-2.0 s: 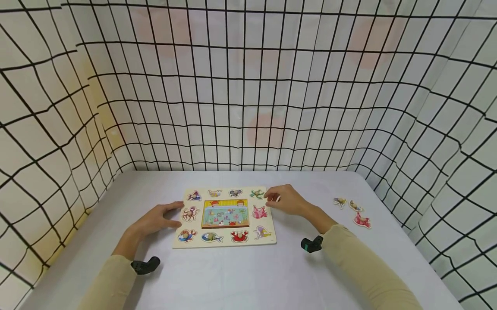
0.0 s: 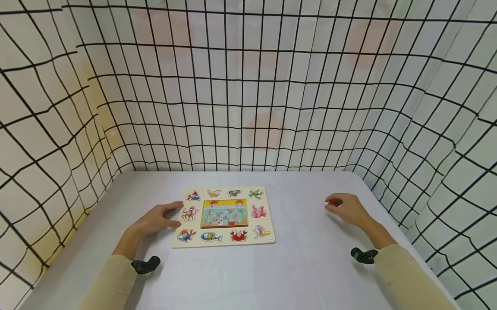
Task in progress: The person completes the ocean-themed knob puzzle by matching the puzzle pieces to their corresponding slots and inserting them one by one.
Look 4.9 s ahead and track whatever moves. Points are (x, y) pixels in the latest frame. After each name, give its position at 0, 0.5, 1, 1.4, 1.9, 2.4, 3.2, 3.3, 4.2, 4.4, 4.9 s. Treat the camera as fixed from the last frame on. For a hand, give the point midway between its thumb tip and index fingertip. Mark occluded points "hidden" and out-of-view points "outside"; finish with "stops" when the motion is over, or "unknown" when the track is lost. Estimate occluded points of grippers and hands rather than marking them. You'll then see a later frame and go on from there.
pink sea creature puzzle piece: (359, 220) (359, 220) (359, 220) (359, 220) (356, 218) (340, 212) (316, 206) (312, 207) (290, 209) (284, 208) (265, 208)
right hand: (328, 204) (346, 206) (356, 216) (358, 218) (356, 217) (340, 211) (316, 206) (313, 207) (291, 209) (285, 210) (266, 208)

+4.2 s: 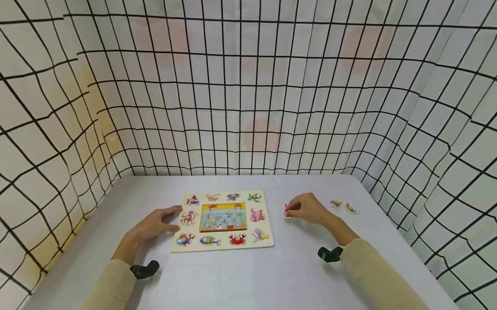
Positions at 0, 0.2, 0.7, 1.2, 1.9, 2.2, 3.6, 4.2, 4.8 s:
pink sea creature puzzle piece: (289, 212) (283, 211) (264, 211) (256, 214) stops
right hand: (289, 212) (283, 213) (265, 212) (257, 216) (256, 216) (259, 215) (314, 195) (337, 200) (336, 201)

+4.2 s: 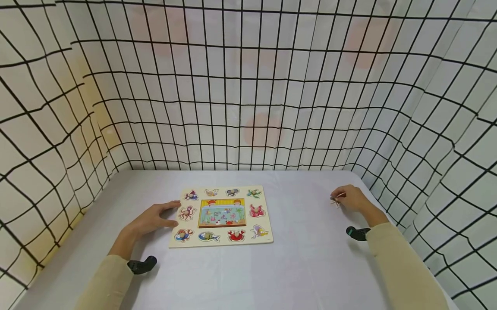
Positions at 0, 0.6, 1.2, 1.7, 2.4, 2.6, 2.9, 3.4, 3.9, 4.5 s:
yellow and purple fish puzzle piece: (335, 201) (334, 199) (320, 196) (310, 195) (287, 204) (283, 209) (278, 212) (267, 222) (260, 229) (258, 232)
right hand: (337, 197) (335, 198) (322, 193) (312, 194) (290, 204) (286, 208) (281, 212) (270, 221) (264, 228) (261, 232)

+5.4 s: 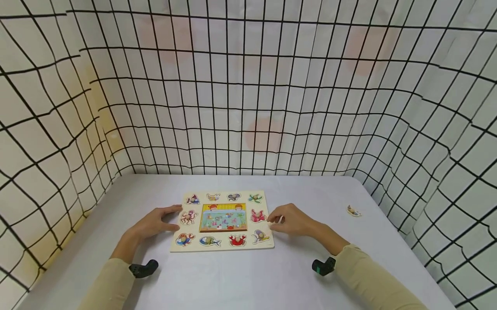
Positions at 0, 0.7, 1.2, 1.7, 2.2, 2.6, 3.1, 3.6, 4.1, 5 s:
orange shrimp puzzle piece: (353, 212) (353, 212) (353, 212) hidden hidden hidden (353, 210) (338, 205) (312, 195) (287, 191)
right hand: (272, 225) (293, 211) (308, 206) (327, 201) (344, 201) (353, 206) (352, 209) (338, 203) (313, 196) (289, 193)

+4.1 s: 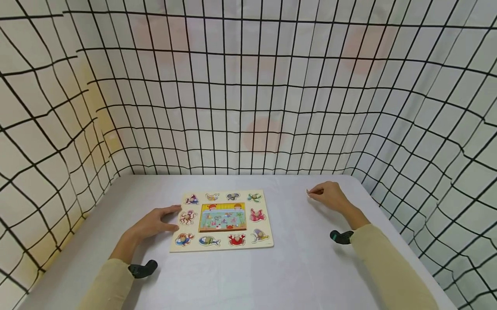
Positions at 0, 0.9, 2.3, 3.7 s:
orange shrimp puzzle piece: (311, 194) (285, 191) (225, 191) (210, 196)
right hand: (312, 194) (287, 192) (227, 191) (211, 198)

